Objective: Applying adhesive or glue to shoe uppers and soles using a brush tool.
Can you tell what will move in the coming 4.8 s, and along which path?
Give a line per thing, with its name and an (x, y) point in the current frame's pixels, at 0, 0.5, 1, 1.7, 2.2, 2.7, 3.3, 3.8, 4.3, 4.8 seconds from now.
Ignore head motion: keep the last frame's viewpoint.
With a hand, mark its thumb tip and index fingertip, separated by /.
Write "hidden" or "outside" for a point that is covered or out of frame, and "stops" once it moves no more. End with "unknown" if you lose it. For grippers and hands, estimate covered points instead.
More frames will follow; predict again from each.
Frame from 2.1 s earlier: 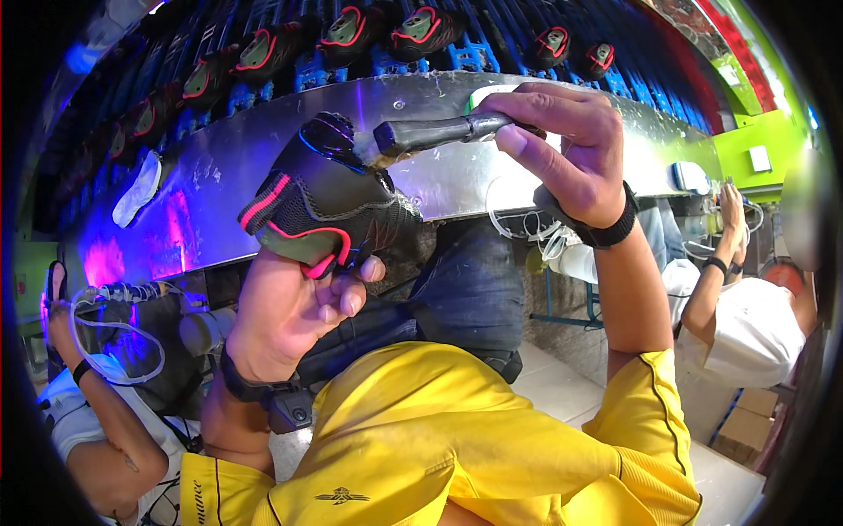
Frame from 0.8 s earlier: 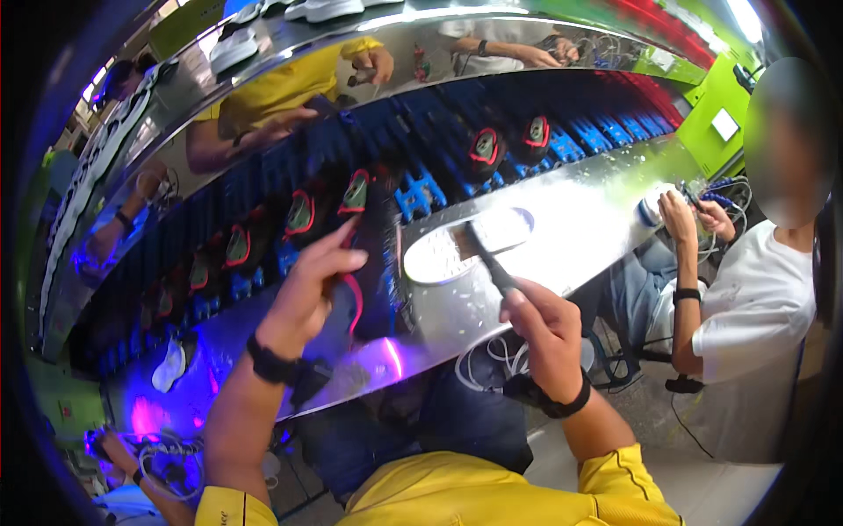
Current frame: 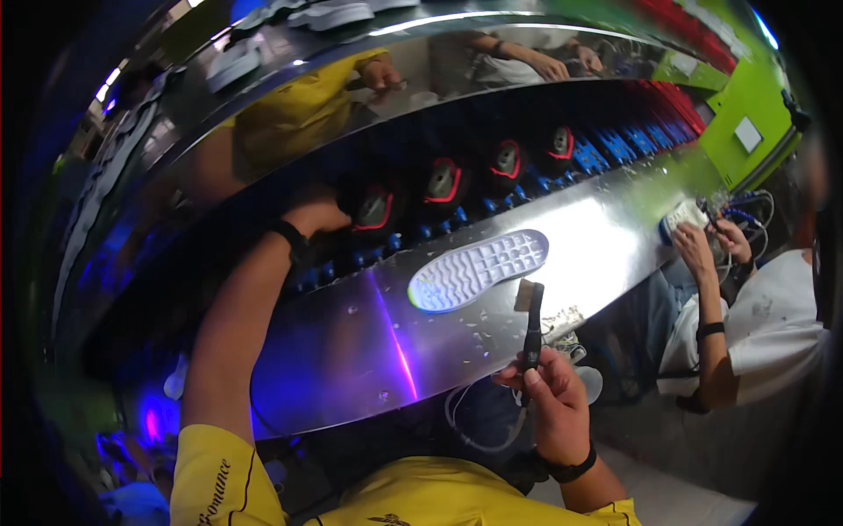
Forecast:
black-handled glue brush: (532, 329) (444, 416) (344, 407) (330, 409) (331, 422) (337, 461) (343, 464) (307, 419) (303, 404) (310, 420)
black shoe upper with red trim: (316, 197) (297, 266) (298, 379) (329, 428) (328, 426) (330, 424) (346, 402) (324, 366) (296, 335) (294, 365)
left hand: (357, 213)/(356, 188) (253, 291)/(259, 269) (287, 429)/(248, 397) (310, 451)/(279, 442) (314, 453)/(281, 445) (317, 458)/(281, 442) (308, 440)/(277, 419) (281, 421)/(259, 390) (270, 410)/(253, 370) (266, 427)/(228, 371)
right hand: (529, 373)/(520, 353) (452, 457)/(450, 437) (358, 430)/(365, 418) (342, 422)/(348, 418) (345, 437)/(351, 432) (353, 475)/(353, 467) (360, 484)/(359, 470) (325, 436)/(321, 419) (318, 419)/(316, 405) (325, 440)/(326, 428)

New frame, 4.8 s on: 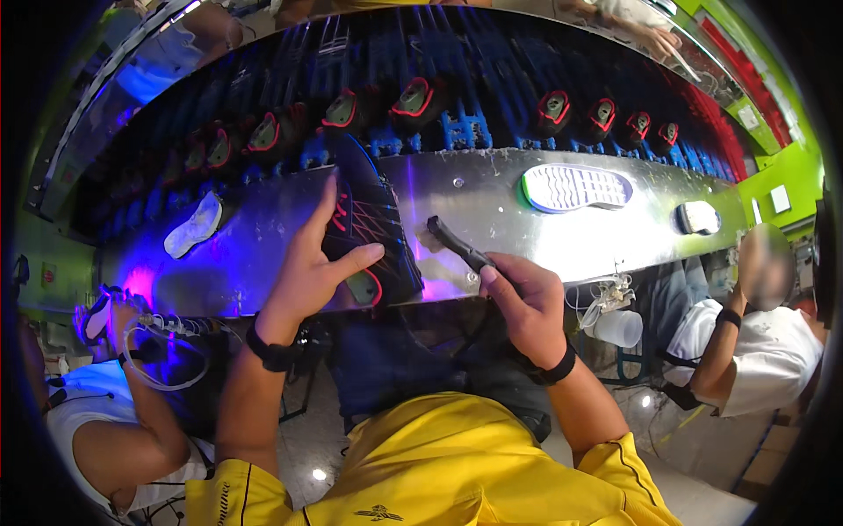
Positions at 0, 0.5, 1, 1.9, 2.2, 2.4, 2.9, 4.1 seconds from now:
black-handled glue brush: (461, 249) (472, 260) (473, 317) (489, 276) (488, 267) (489, 255) (499, 264) (595, 235)
black shoe upper with red trim: (366, 221) (399, 295) (389, 285) (407, 284) (404, 277) (395, 275) (400, 280) (528, 88)
left hand: (380, 257)/(337, 175) (405, 325)/(373, 235) (382, 291)/(361, 220) (361, 256)/(391, 267) (361, 281)/(394, 283) (372, 288)/(404, 295) (387, 295)/(422, 314) (526, 94)/(522, 64)
right hand: (482, 275)/(477, 263) (498, 284)/(498, 271) (498, 330)/(498, 314) (544, 291)/(539, 265) (545, 277)/(538, 251) (540, 267)/(537, 237) (535, 275)/(530, 249) (605, 261)/(592, 254)

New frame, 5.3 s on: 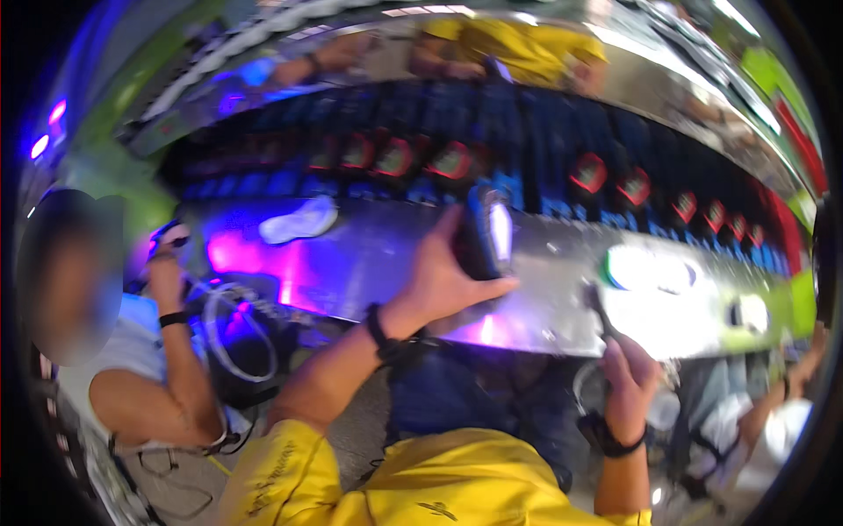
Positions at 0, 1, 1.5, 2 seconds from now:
black-handled glue brush: (603, 318) (511, 301) (503, 325) (508, 354)
black shoe upper with red trim: (485, 234) (454, 327) (451, 328) (457, 330)
left hand: (510, 282)/(482, 209) (468, 342)/(460, 313) (464, 339)/(456, 312) (473, 342)/(466, 309)
right hand: (607, 345)/(603, 337) (524, 316)/(522, 316) (516, 344)/(508, 343) (522, 371)/(520, 365)

